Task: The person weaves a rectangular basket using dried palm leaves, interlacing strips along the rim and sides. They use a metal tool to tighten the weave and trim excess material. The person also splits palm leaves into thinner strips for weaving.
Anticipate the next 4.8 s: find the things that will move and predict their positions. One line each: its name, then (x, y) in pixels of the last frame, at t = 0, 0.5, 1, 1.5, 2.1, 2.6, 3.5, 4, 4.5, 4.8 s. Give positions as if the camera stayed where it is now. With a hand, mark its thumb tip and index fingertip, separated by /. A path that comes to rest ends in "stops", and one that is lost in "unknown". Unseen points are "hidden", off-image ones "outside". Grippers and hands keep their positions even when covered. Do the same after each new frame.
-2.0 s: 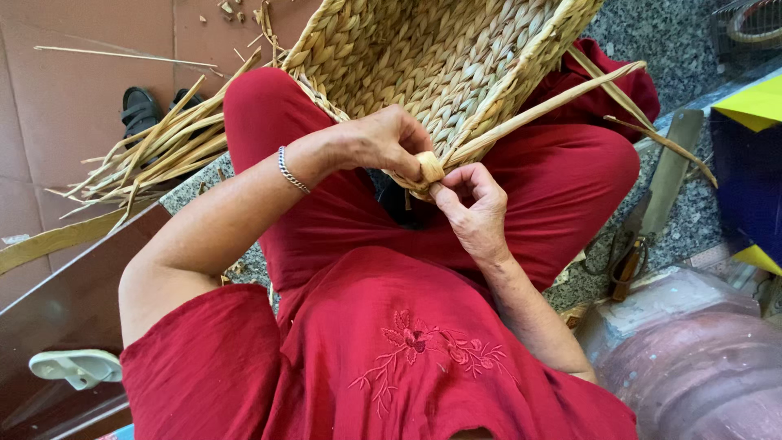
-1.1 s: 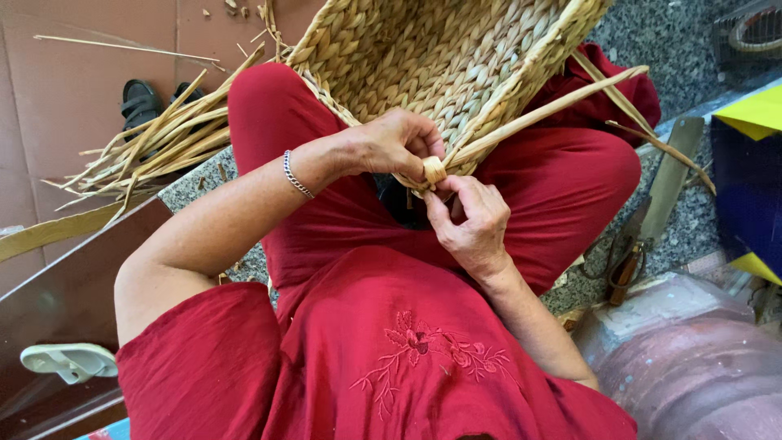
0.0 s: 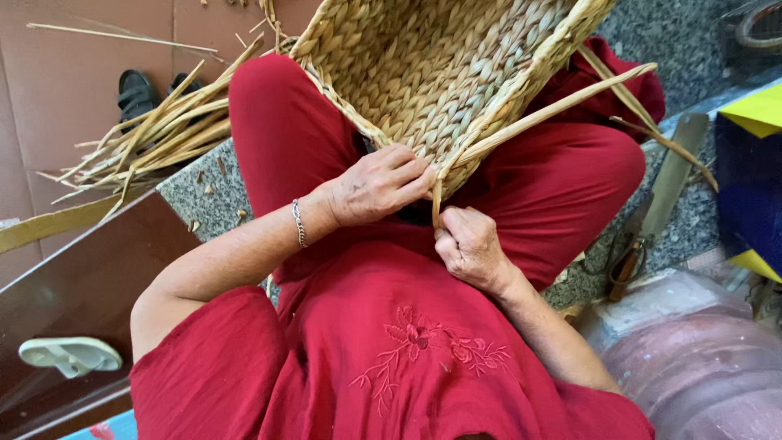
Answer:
woven rectangular basket: (440, 64) (439, 64) (447, 56) (464, 36) (462, 48) (458, 47) (450, 47) (453, 46) (471, 48) (502, 59)
left hand: (422, 201)/(433, 178) (424, 196)/(439, 162) (420, 193)/(424, 151) (505, 105)/(464, 111) (511, 137)/(523, 125) (550, 130)/(545, 117) (538, 123)/(557, 121) (530, 110)/(537, 112) (512, 106)/(516, 116) (524, 122)/(519, 111)
right hand: (442, 231)/(446, 234) (434, 203)/(439, 222) (444, 208)/(448, 222) (639, 108)/(608, 144) (638, 148)/(613, 149) (594, 136)/(619, 131) (555, 132)/(594, 122) (579, 143)/(595, 109) (656, 141)/(644, 110) (599, 202)/(585, 199)

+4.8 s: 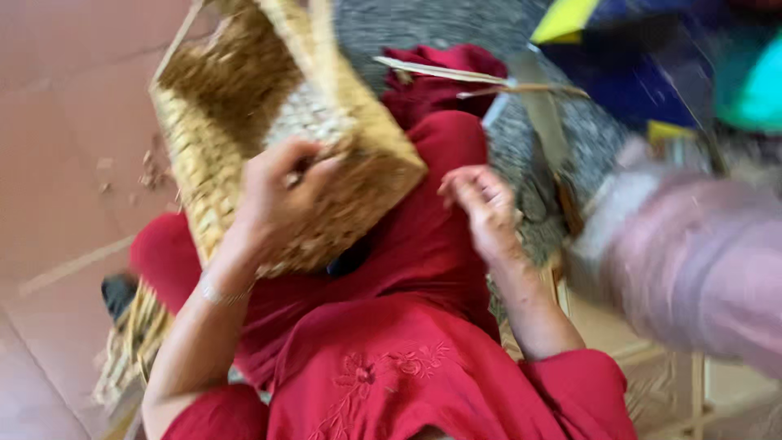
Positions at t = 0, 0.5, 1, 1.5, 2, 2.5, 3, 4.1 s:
woven rectangular basket: (281, 134) (300, 126) (279, 142) (239, 155) (243, 147) (226, 152) (220, 158) (214, 159)
dark metal scissors: (538, 196) (549, 181) (536, 194) (384, 168) (373, 163) (352, 175) (336, 177) (328, 179)
left hand: (333, 163)/(326, 156) (291, 152)/(295, 159) (326, 162)/(323, 154) (297, 146)/(302, 140) (308, 136)/(312, 132) (291, 152)/(296, 147) (281, 153)/(284, 149) (274, 165)/(279, 159)
right hand: (458, 175)/(448, 178) (539, 198)/(548, 183) (526, 185)/(544, 171) (387, 191)/(402, 130) (377, 179)/(386, 123) (367, 200)/(373, 145) (353, 194)/(353, 139) (345, 197)/(346, 143)

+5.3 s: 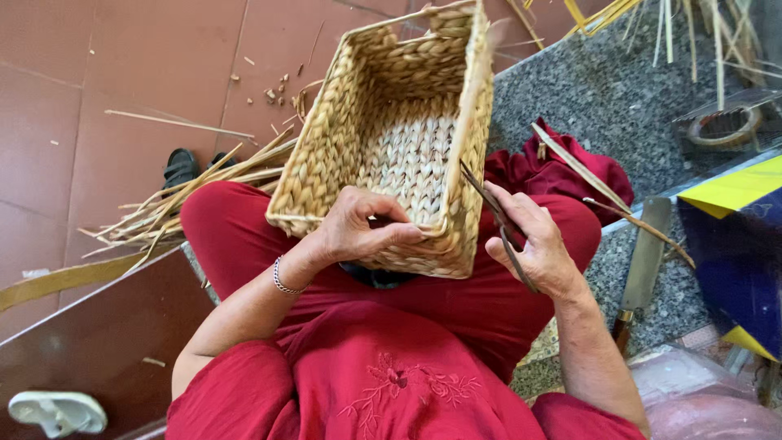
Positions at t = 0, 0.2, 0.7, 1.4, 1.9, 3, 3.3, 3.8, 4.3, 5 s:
woven rectangular basket: (391, 141) (387, 140) (397, 134) (385, 108) (385, 108) (385, 108) (385, 108) (385, 108) (407, 108) (409, 124)
dark metal scissors: (501, 222) (505, 229) (496, 237) (503, 212) (478, 200) (477, 192) (474, 186) (467, 207) (610, 243) (568, 315)
long tan palm strip: (474, 104) (474, 104) (474, 104) (541, 84) (549, 69) (541, 54) (554, 55) (632, 103) (580, 98) (580, 98)
left hand: (413, 233)/(406, 224) (399, 232)/(393, 229) (433, 169)/(429, 179) (460, 143)/(457, 138) (481, 140)/(481, 131) (492, 122)/(486, 118) (490, 118)/(487, 115) (551, 141)/(577, 90) (385, 201)/(386, 168) (386, 134)/(376, 144)
right hand: (486, 245)/(495, 185) (484, 244)/(487, 191) (477, 254)/(489, 201) (474, 235)/(494, 188) (453, 229)/(482, 169) (460, 208)/(481, 164) (454, 193)/(470, 150) (444, 204)/(463, 171) (589, 227)/(601, 206) (605, 203)/(606, 198)

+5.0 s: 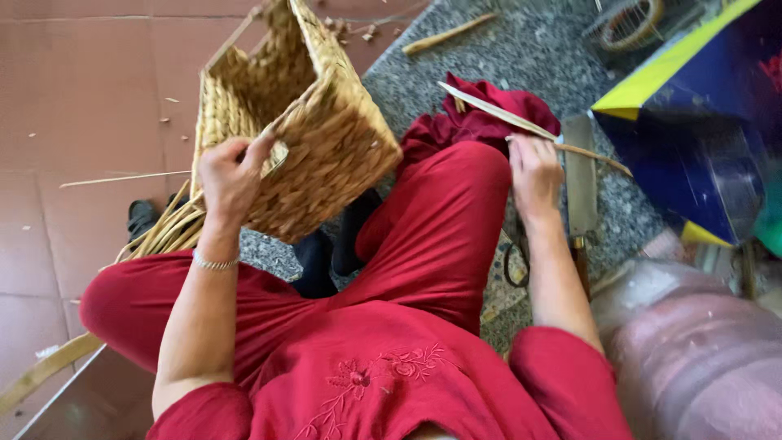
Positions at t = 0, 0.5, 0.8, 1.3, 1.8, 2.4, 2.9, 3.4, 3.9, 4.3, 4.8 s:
woven rectangular basket: (293, 122) (276, 147) (276, 183) (294, 244) (346, 222) (353, 231) (353, 228) (351, 227) (338, 231) (347, 222) (337, 227)
pale flat palm strip: (499, 111) (482, 81) (495, 60) (448, 152) (486, 197) (466, 246) (457, 251) (451, 248) (457, 252) (424, 229) (469, 248)
left hand: (267, 139)/(265, 151) (212, 146)/(231, 154) (206, 187)/(232, 181) (246, 213)/(269, 214) (359, 173)/(366, 170) (371, 186)/(382, 176) (371, 189)/(378, 181) (368, 185)/(379, 187) (361, 186)/(386, 172) (376, 185)/(394, 171) (352, 205)/(347, 204)
right hand: (512, 143)/(512, 138) (475, 95)/(486, 92) (500, 92)/(495, 80) (450, 167)/(457, 165) (490, 195)/(490, 184) (419, 208)/(405, 191) (402, 220)/(374, 206) (403, 221)/(377, 206) (411, 222)/(374, 200) (394, 211)/(391, 203) (413, 235)/(415, 226)

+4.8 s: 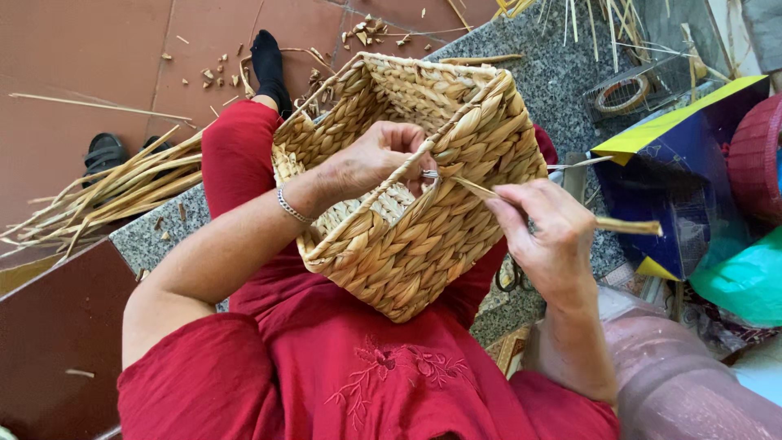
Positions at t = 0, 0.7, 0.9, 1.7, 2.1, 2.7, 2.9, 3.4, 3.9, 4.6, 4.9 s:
woven rectangular basket: (407, 183) (402, 180) (400, 179) (399, 179) (402, 179) (403, 177) (405, 173) stops
pale flat palm strip: (550, 214) (580, 249) (519, 246) (461, 175) (463, 189) (462, 172) (463, 167) (468, 165) (466, 166) (469, 170) (468, 164)
left hand: (423, 166)/(417, 165) (430, 171)/(424, 183) (420, 188)/(421, 188) (424, 166)/(431, 151) (430, 158)/(435, 142) (420, 155)/(429, 151) (423, 174)/(432, 164) (427, 185)/(431, 188) (429, 178)/(440, 172) (435, 188)/(427, 193) (426, 189)/(436, 189)
right hand: (492, 198)/(501, 189) (608, 287)/(583, 258) (545, 251)/(538, 269) (456, 251)/(447, 187) (476, 160)/(486, 171) (465, 213)/(448, 192) (463, 221)/(440, 191) (460, 213)/(440, 193) (460, 212)/(439, 193) (453, 213)/(436, 198) (453, 211)/(439, 200)

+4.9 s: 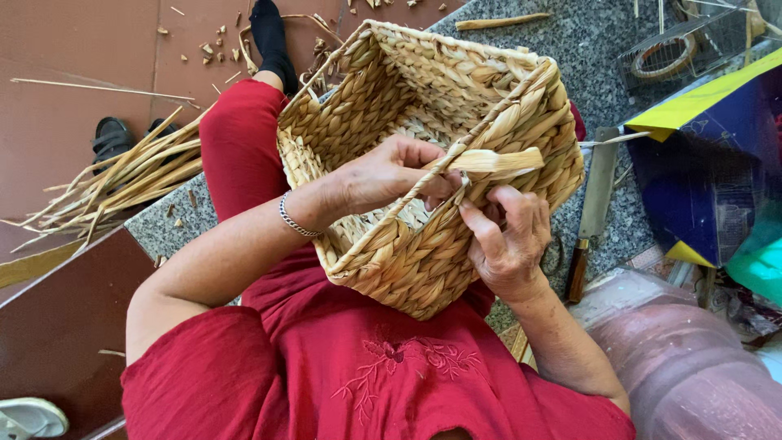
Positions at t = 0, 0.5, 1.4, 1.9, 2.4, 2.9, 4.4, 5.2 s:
pale flat palm strip: (495, 160) (494, 156) (494, 152) (494, 148) (479, 166) (468, 199) (505, 266) (423, 183)
left hand: (448, 189)/(458, 187) (454, 186)/(456, 189) (452, 184)/(464, 173) (451, 192)/(463, 175) (433, 154)/(454, 149) (461, 197)/(460, 144) (448, 193)/(447, 174) (439, 209)/(465, 160)
right hand: (477, 211)/(464, 204) (484, 209)/(475, 204) (476, 195)/(485, 196) (475, 203)/(487, 195) (498, 232)/(506, 215) (473, 228)/(487, 245) (502, 275)/(500, 287) (454, 208)/(445, 187)

